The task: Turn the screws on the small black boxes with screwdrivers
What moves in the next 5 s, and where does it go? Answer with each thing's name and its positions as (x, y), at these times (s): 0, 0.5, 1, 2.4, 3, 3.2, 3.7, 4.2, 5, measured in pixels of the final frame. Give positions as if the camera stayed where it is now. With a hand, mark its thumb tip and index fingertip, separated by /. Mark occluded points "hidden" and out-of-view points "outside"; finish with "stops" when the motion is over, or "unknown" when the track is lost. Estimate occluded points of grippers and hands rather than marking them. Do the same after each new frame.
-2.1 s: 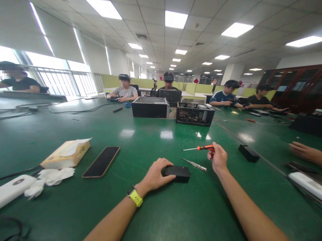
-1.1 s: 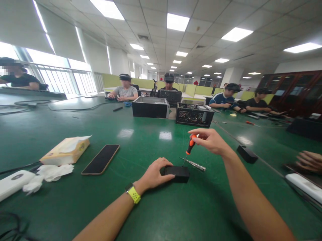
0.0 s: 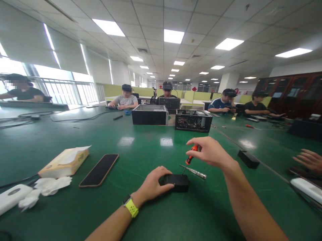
orange and black screwdriver: (190, 158) (187, 156) (183, 162) (191, 143) (195, 154) stops
clear tester screwdriver: (196, 173) (196, 173) (196, 173) (196, 173) (196, 173) (198, 173) (200, 180) stops
right hand: (188, 152)/(186, 147) (186, 149)/(186, 149) (181, 153)/(181, 154) (195, 143)/(196, 142) (196, 165)/(196, 163) (200, 175)/(200, 175) (205, 183)/(203, 180) (207, 181)/(206, 179) (203, 185)/(208, 184)

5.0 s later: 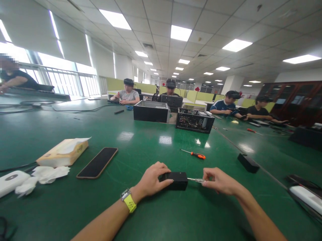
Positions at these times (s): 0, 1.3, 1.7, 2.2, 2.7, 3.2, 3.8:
clear tester screwdriver: (200, 181) (193, 181) (190, 180) (199, 175) (192, 173) (194, 180) (196, 180)
right hand: (201, 186)/(205, 185) (193, 182)/(197, 183) (188, 182)/(191, 183) (201, 178)/(203, 180) (194, 178)/(195, 178) (198, 184)/(194, 183) (188, 181)/(188, 186)

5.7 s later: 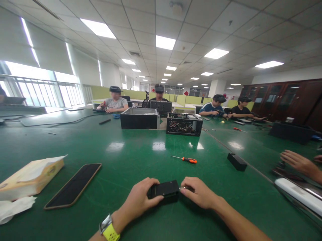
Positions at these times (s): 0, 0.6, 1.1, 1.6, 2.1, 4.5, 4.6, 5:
clear tester screwdriver: (182, 188) (181, 189) (181, 189) (179, 190) (181, 189) (193, 178) stops
small black box: (166, 191) (165, 190) (165, 190) (165, 190) (165, 191) (161, 195) stops
right hand: (181, 189)/(183, 193) (183, 189)/(183, 194) (180, 189)/(182, 194) (178, 190)/(181, 196) (179, 191)/(183, 199) (165, 204)/(166, 189) stops

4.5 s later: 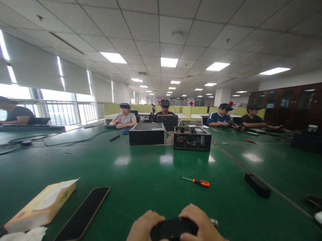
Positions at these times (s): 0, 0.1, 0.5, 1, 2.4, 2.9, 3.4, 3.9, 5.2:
clear tester screwdriver: (213, 222) (213, 222) (213, 222) (213, 222) (213, 222) (213, 222) (213, 222) (213, 222) (198, 218)
small black box: (172, 230) (172, 231) (172, 233) (173, 236) (193, 195) (224, 185) (224, 185) (222, 186) (222, 186)
small black box: (257, 185) (257, 185) (257, 185) (257, 185) (257, 185) (257, 185) (257, 185) (258, 185) (172, 227)
right hand: outside/(178, 223) outside/(179, 222) outside/(178, 221) outside/(178, 221) (200, 199)/(199, 190) (227, 184)/(232, 183) (225, 184)/(231, 182) (256, 184)/(264, 185) (212, 219)/(215, 223)

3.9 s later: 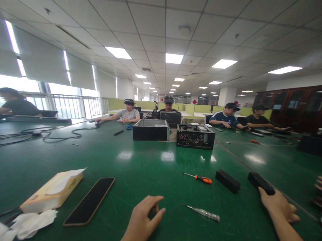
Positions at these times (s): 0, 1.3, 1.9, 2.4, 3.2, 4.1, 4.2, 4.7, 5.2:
orange and black screwdriver: (199, 178) (199, 178) (199, 178) (202, 175) (202, 190) (190, 185) (191, 185) (191, 184) (191, 183)
clear tester screwdriver: (204, 213) (201, 209) (193, 201) (194, 198) stops
small black box: (261, 183) (174, 216) stops
left hand: (164, 208)/(164, 199) (169, 220)/(167, 208) (169, 221)/(167, 208) (170, 221)/(167, 209) (169, 221)/(167, 208) (171, 224)/(168, 204) (171, 223)/(168, 203) (172, 227)/(169, 206) (169, 226)/(169, 207)
right hand: (258, 183)/(267, 184) (213, 212)/(216, 216) (202, 197)/(205, 199) (207, 177)/(208, 177) (211, 184)/(208, 183) (194, 179)/(189, 173) (193, 178)/(192, 174) (193, 176)/(191, 173) (196, 178)/(189, 173)

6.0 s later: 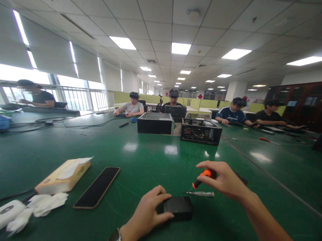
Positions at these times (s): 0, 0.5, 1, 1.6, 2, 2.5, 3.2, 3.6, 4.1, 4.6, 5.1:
orange and black screwdriver: (198, 182) (195, 179) (190, 186) (189, 188) (186, 192) (188, 193) (192, 189) (189, 191) (199, 168) (201, 181) (200, 182)
right hand: (199, 177)/(196, 169) (199, 174)/(191, 165) (195, 178)/(188, 170) (194, 180)/(188, 173) (194, 189)/(184, 181) (192, 190)/(187, 181) (196, 184)/(190, 177) (193, 188)/(187, 179) (206, 164)/(204, 166) (207, 182)/(206, 179) (205, 191)/(204, 194)

